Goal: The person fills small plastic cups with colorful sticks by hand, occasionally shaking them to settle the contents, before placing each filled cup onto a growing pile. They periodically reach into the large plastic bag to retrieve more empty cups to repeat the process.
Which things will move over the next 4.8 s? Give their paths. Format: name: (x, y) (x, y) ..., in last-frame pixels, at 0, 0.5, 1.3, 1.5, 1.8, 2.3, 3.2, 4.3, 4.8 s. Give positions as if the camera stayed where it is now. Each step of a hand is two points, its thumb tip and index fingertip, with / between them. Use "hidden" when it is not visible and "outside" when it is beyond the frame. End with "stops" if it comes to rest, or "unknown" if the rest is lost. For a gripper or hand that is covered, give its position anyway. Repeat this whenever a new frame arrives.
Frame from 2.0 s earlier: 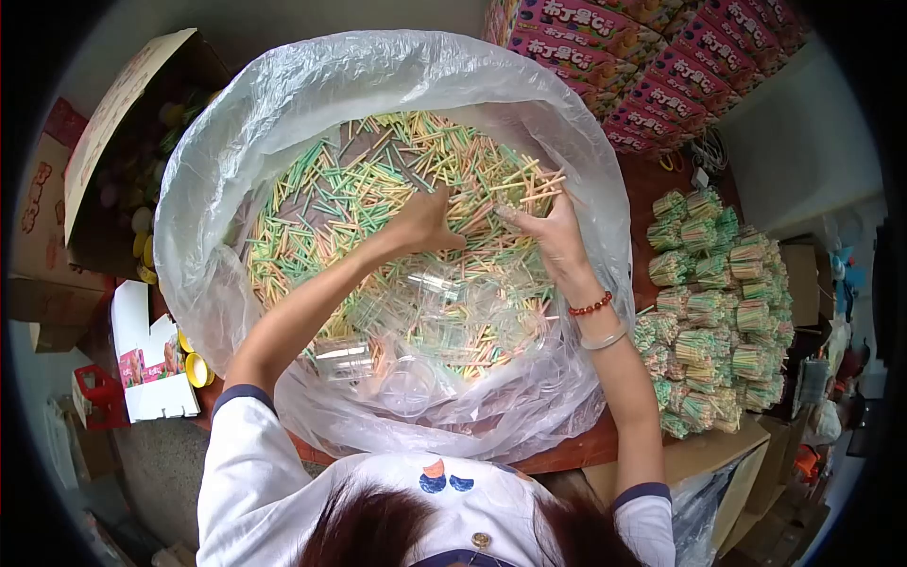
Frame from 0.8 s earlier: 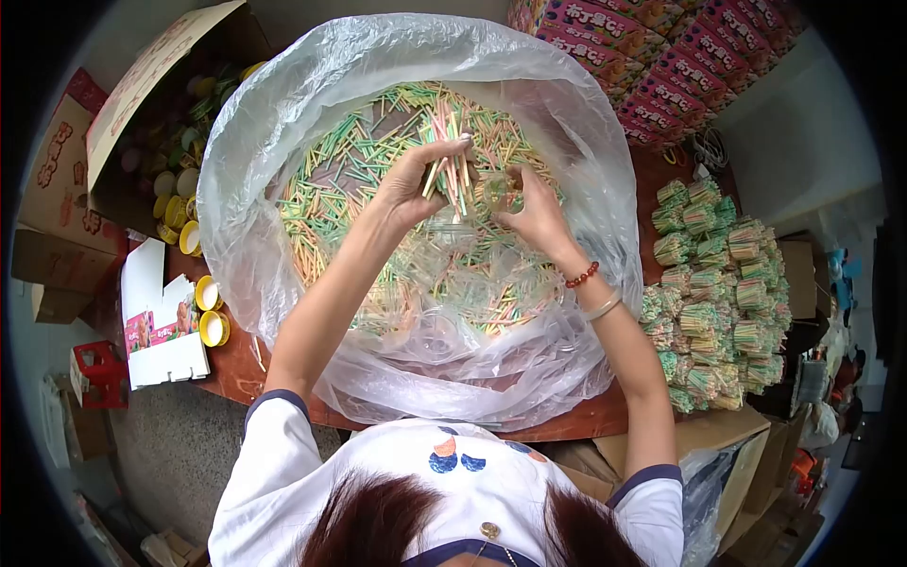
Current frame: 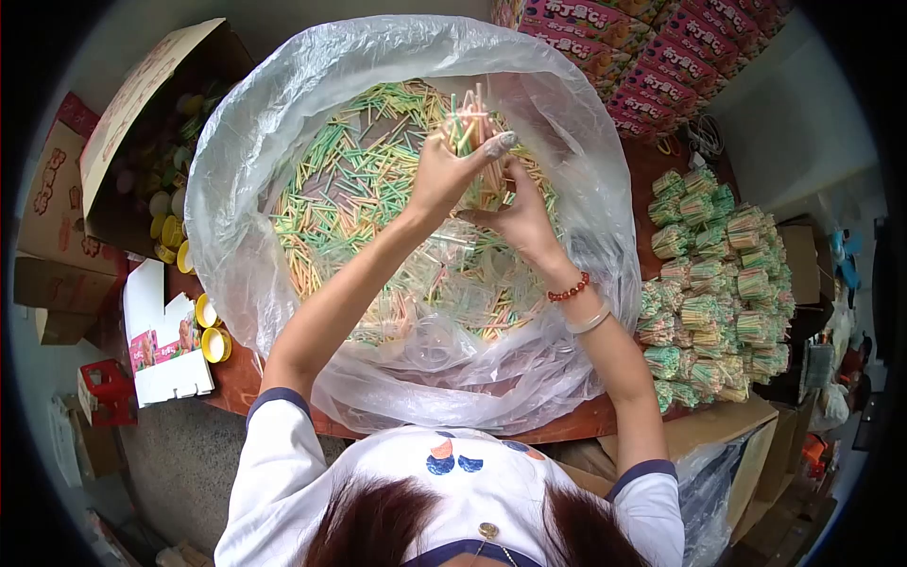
clear plastic cup: (488, 189) (496, 182) (499, 148) (507, 152) (509, 159) (497, 195) (505, 204) (529, 237) (735, 273)
handful of colorful sticks: (472, 139) (498, 173) hidden hidden hidden hidden hidden hidden hidden
left hand: (506, 138)/(489, 133) (511, 121)/(532, 114) (525, 92)/(536, 84) (528, 94)/(548, 80) (478, 100)/(496, 87) (489, 181)/(506, 161) (478, 201)/(511, 166) (500, 272)/(546, 216) (455, 237)/(490, 195)
right hand: (462, 214)/(484, 167) (472, 204)/(477, 164) (476, 175)/(484, 131) (466, 172)/(481, 110) (494, 182)/(509, 137) (485, 211)/(500, 168) (476, 224)/(515, 178) (492, 242)/(529, 191) (722, 271)/(756, 261)

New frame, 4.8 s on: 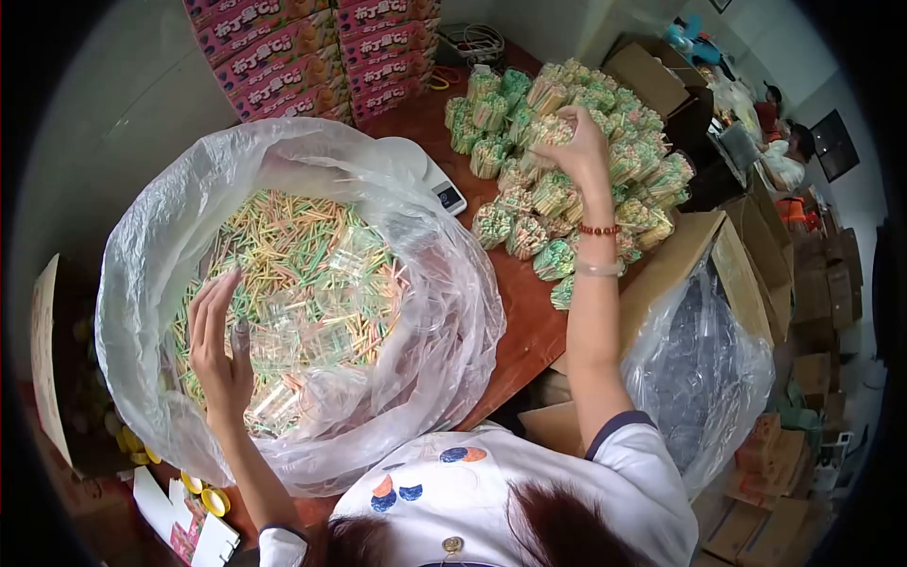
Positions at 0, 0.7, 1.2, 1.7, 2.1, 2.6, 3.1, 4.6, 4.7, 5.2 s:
clear plastic cup: hidden (305, 294) (296, 194) (295, 132) (319, 142) (322, 209) (315, 201) (292, 218) (290, 215) (306, 188)
handful of colorful sticks: hidden hidden hidden hidden hidden (257, 202) (307, 191) hidden hidden hidden
left hand: (240, 320)/(237, 275) (275, 366)/(244, 338) (240, 273)/(229, 249) (288, 219)/(269, 185) (311, 227)/(306, 168) (265, 179)/(263, 179) (267, 226)/(254, 190) (266, 196)/(259, 168) (257, 186)/(268, 170) (259, 262)/(252, 213)
right hand: (533, 147)/(563, 110) (288, 312)/(268, 262) (297, 217)/(292, 171) (281, 152)/(286, 104) (305, 163)/(313, 122) (315, 231)/(318, 194) (306, 218)/(302, 182) (283, 246)/(283, 195) (280, 249)/(276, 207) (306, 211)/(297, 176)

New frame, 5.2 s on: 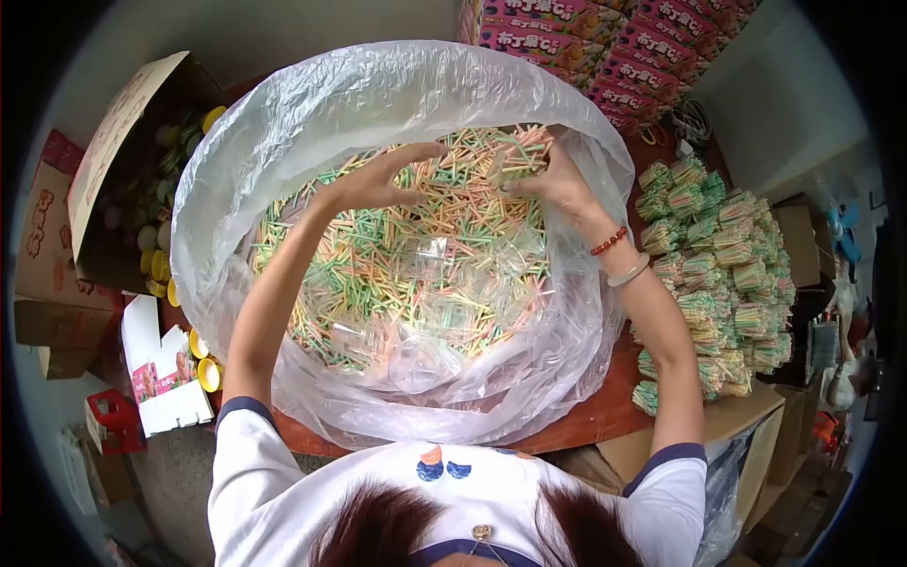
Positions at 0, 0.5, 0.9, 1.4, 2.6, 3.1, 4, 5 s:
clear plastic cup: (519, 163) (502, 193) (469, 197) (450, 231) (486, 202) (476, 241) (485, 292) (480, 290)
left hand: (426, 198)/(445, 146) (356, 289)/(400, 223) (363, 262)/(361, 242) (362, 207)/(376, 201) (346, 263)/(343, 213) (419, 257)/(420, 205) (415, 267)/(427, 246) (387, 241)/(396, 205)
right hand: (506, 185)/(514, 144) (490, 202)/(497, 156) (455, 225)/(468, 164) (425, 256)/(456, 203) (463, 231)/(492, 177) (451, 273)/(476, 212) (454, 307)/(497, 258) (448, 308)/(522, 247)

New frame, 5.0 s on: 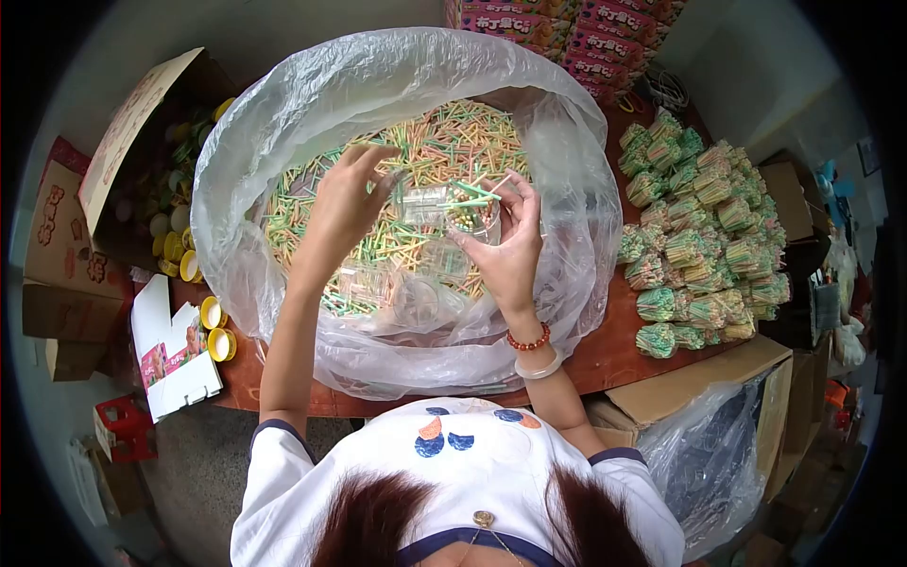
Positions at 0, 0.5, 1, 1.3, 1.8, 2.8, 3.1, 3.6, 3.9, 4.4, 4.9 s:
clear plastic cup: (473, 213) (475, 220) (476, 229) (477, 231) (478, 240) (480, 249) (477, 250) (474, 240) (471, 244) (477, 250) (523, 227)
left hand: (391, 177)/(398, 147) (441, 216)/(470, 179) (432, 221)/(450, 201) (425, 229)/(451, 216) (440, 266)/(463, 254) (473, 234)/(477, 216) (470, 232)/(488, 201) (460, 229)/(474, 198) (444, 245)/(454, 225) (446, 268)/(453, 251) (508, 214)/(528, 202)
right hand: (447, 231)/(507, 173) (450, 240)/(506, 184) (448, 247)/(504, 189) (452, 248)/(511, 192) (455, 258)/(504, 201) (450, 262)/(523, 201) (450, 264)/(520, 201) (447, 260)/(513, 199) (448, 261)/(507, 202) (451, 271)/(507, 207) (486, 242)/(547, 181)

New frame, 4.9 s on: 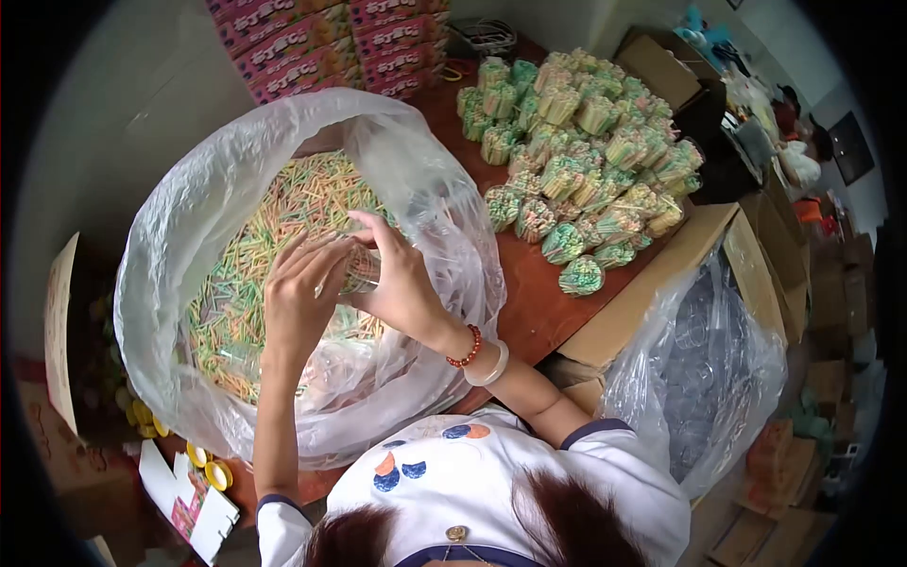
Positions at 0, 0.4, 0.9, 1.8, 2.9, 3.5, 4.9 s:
clear plastic cup: (360, 264) (477, 134) (486, 158) hidden hidden hidden hidden
clear plastic cup: hidden hidden hidden hidden (470, 223) (348, 195) (304, 185)
large plastic bag of sticks: (305, 276) (305, 276) (305, 276) (305, 276) (295, 297) (265, 311) (290, 281)
left hand: (339, 261)/(348, 242) (304, 244)/(314, 218) (314, 280)/(321, 262) (368, 213)/(369, 193) (154, 366)/(120, 357) (120, 415)/(128, 399) (173, 164)/(176, 179)
right hand: (339, 293)/(355, 212) (466, 143)/(493, 104) (482, 168)/(488, 134) (443, 161)/(447, 158) (450, 233)/(461, 206) (359, 182)/(334, 177) (302, 211)/(295, 171)

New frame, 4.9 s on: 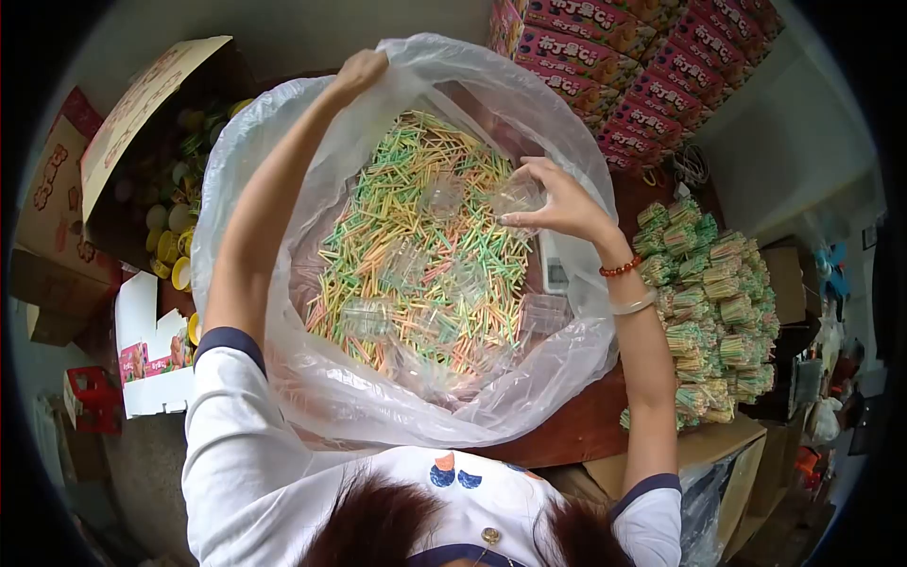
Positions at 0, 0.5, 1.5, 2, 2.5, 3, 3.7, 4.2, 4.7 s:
clear plastic cup: (519, 200) (590, 207) (495, 234) (481, 311) (456, 262) (455, 264) (510, 237) (532, 242) (560, 280)
large plastic bag of sticks: (408, 248) (420, 294) (398, 269) stops
handful of colorful sticks: hidden hidden hidden (389, 247) (404, 196) (439, 224) (512, 224) hidden hidden
left hand: (384, 58)/(373, 72) (205, 112)/(217, 97) (377, 239)/(354, 206) (383, 281)/(381, 242) (430, 196)/(427, 170) (470, 224)/(463, 195) (424, 274)/(457, 207) (408, 261)/(440, 222) (485, 249)/(463, 240)
right hand: (504, 224)/(515, 178) (568, 221)/(584, 171) (480, 247)/(490, 209) (458, 336)/(481, 280) (424, 280)/(457, 233) (420, 277)/(441, 228) (487, 250)/(501, 210) (516, 254)/(531, 219) (542, 286)/(566, 254)

